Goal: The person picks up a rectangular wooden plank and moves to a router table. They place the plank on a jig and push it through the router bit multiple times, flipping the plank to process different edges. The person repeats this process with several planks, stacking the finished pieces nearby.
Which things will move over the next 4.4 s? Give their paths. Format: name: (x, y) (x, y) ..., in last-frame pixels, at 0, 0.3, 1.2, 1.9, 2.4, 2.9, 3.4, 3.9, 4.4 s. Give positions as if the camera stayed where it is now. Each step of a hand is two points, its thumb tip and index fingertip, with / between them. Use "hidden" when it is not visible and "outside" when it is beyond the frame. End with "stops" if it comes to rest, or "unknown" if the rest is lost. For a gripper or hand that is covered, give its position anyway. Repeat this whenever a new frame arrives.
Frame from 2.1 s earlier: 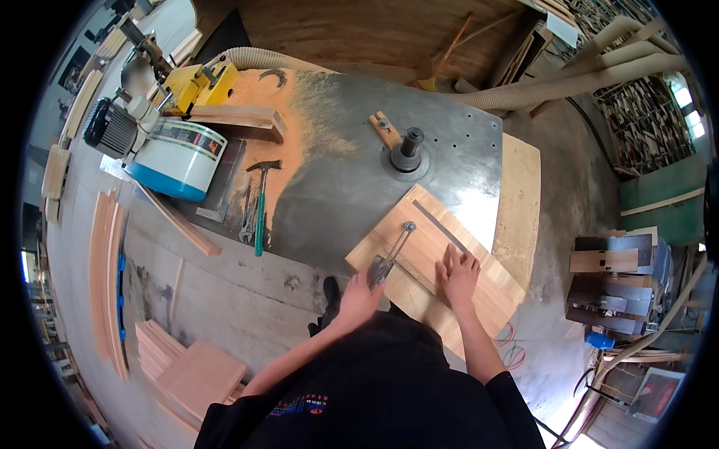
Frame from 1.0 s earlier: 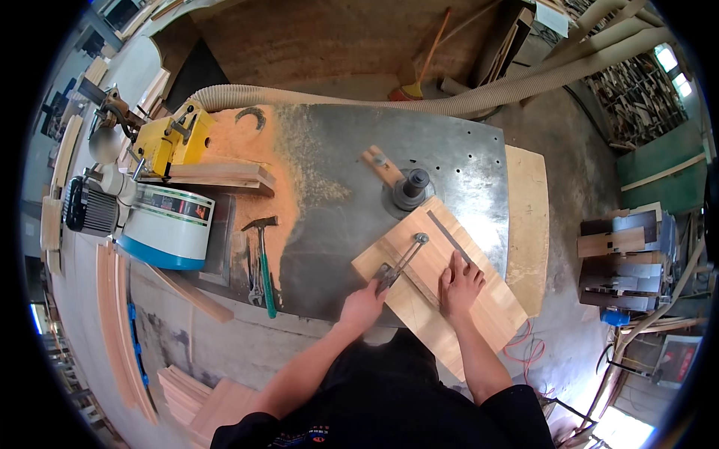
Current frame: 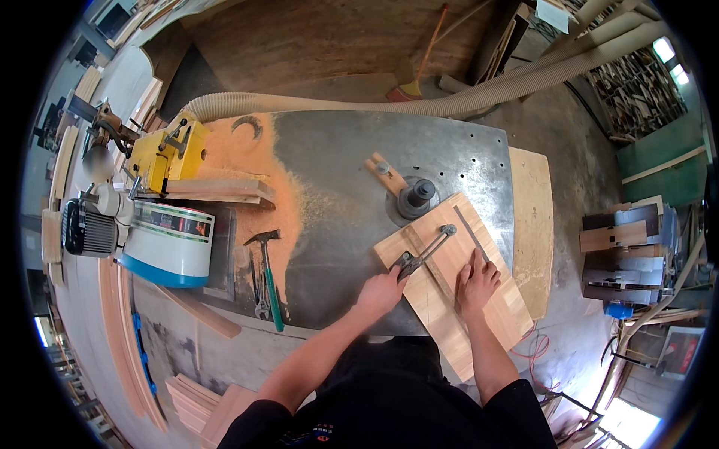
wooden jig board with toggle clamp: (454, 278) (458, 277) (472, 288) (470, 319) (470, 322) (469, 320) (468, 321) (470, 321) (465, 314)
rectangular wooden plank: (469, 271) (473, 269) (485, 280) (472, 311) stops
left hand: (406, 278)/(395, 274) (413, 271)/(401, 268) (419, 292)/(407, 286) (394, 338)/(393, 328) (392, 339)/(393, 336) (390, 338)/(391, 338) (389, 339)/(388, 335) (392, 340)/(390, 339) (397, 334)/(382, 320)
right hand: (468, 268)/(479, 250) (472, 265)/(483, 249) (478, 272)/(489, 255) (459, 299)/(479, 290) (461, 291)/(477, 279) (465, 291)/(475, 284) stops

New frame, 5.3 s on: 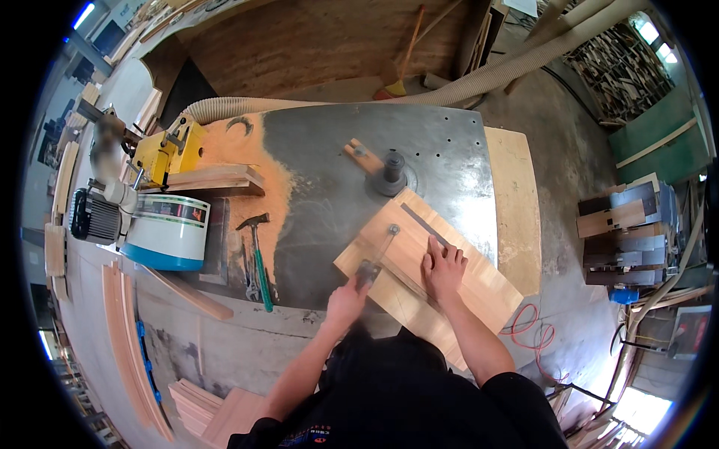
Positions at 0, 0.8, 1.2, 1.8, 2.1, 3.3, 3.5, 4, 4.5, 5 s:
wooden jig board with toggle clamp: (427, 274) (425, 258) (429, 255) (438, 253) (444, 255) (450, 286) (453, 287) (451, 289) (451, 287) (444, 283)
rectangular wooden plank: (439, 266) (438, 250) (443, 246) (453, 245) (459, 247) (459, 277) (461, 277) (458, 277) stops
left hand: (368, 285)/(358, 280) (374, 267)/(367, 261) (381, 255)/(373, 251) (388, 244)/(379, 242) (392, 239)/(382, 236) (388, 310)/(378, 300) (387, 312)/(381, 301) (385, 318)/(380, 304) (387, 311)/(384, 303) (395, 305)/(378, 294)
right hand: (429, 257)/(433, 238) (441, 248)/(445, 229) (447, 244)/(452, 224) (452, 240)/(460, 221) unknown

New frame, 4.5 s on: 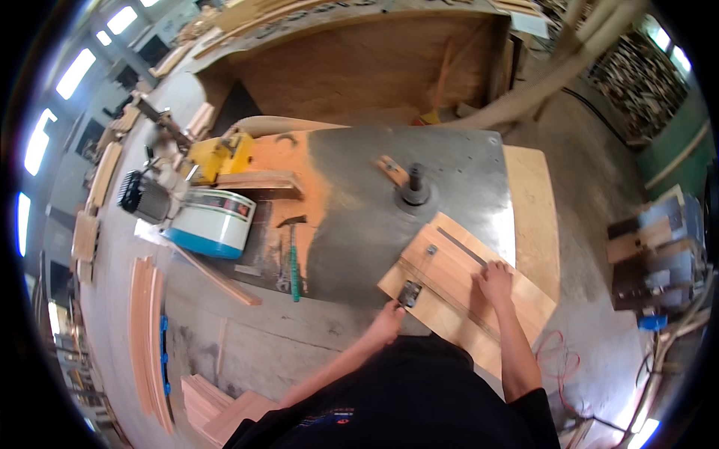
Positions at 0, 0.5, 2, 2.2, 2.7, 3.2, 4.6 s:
wooden jig board with toggle clamp: (467, 292) (462, 288) (444, 274) (444, 269) (444, 264) (449, 260) (459, 260)
rectangular wooden plank: (475, 284) (475, 280) (456, 268) (456, 263) (456, 257) (462, 254) (474, 254)
left hand: (404, 309)/(403, 303) (413, 305)/(398, 295) (387, 274)/(382, 271) (390, 272)/(384, 268) (395, 267)/(390, 261) (402, 256)/(396, 251) (409, 245)/(405, 240)
right hand: (476, 276)/(490, 271) (476, 276)/(488, 273) (448, 262)/(455, 244) (450, 262)/(458, 243) (457, 259)/(464, 240) (462, 254)/(470, 235) (470, 249)/(479, 232)

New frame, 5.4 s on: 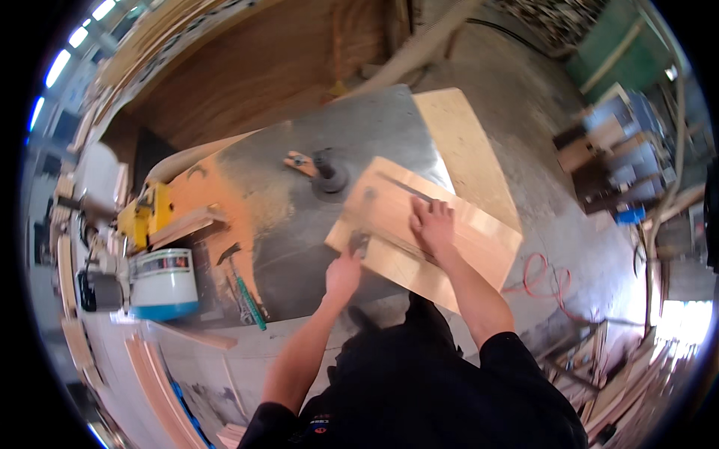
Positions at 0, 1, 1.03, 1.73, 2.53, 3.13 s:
wooden jig board with toggle clamp: (425, 233) (430, 263) (430, 263) (430, 262) (425, 259) (411, 256)
rectangular wooden plank: (430, 224) (429, 254) (429, 254) (427, 254) (427, 249) (420, 243)
left hand: (358, 256)/(352, 253) (347, 302)/(350, 297) (347, 302)/(351, 297) (347, 302)/(349, 298) (357, 299)/(344, 292) (356, 284)/(345, 282)
right hand: (413, 218)/(414, 198) (406, 240)/(424, 220) (406, 239)/(424, 220) (404, 238)/(423, 222) (408, 237)/(423, 224) (403, 235)/(400, 216)

